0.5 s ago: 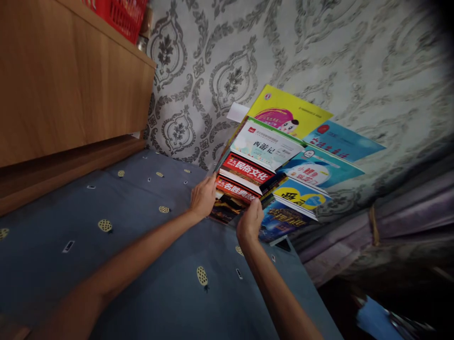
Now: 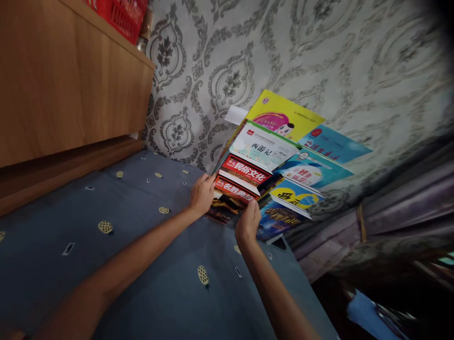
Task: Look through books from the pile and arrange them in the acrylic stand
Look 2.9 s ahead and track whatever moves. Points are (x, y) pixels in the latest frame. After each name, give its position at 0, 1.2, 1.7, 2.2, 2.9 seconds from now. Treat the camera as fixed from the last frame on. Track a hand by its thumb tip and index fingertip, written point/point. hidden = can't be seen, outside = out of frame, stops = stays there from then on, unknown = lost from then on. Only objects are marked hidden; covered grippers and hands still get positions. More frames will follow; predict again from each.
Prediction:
left hand: (213, 183)/(220, 174) (214, 184)/(217, 174) (198, 174)/(203, 173) (204, 175)/(210, 173) (221, 187)/(226, 182)

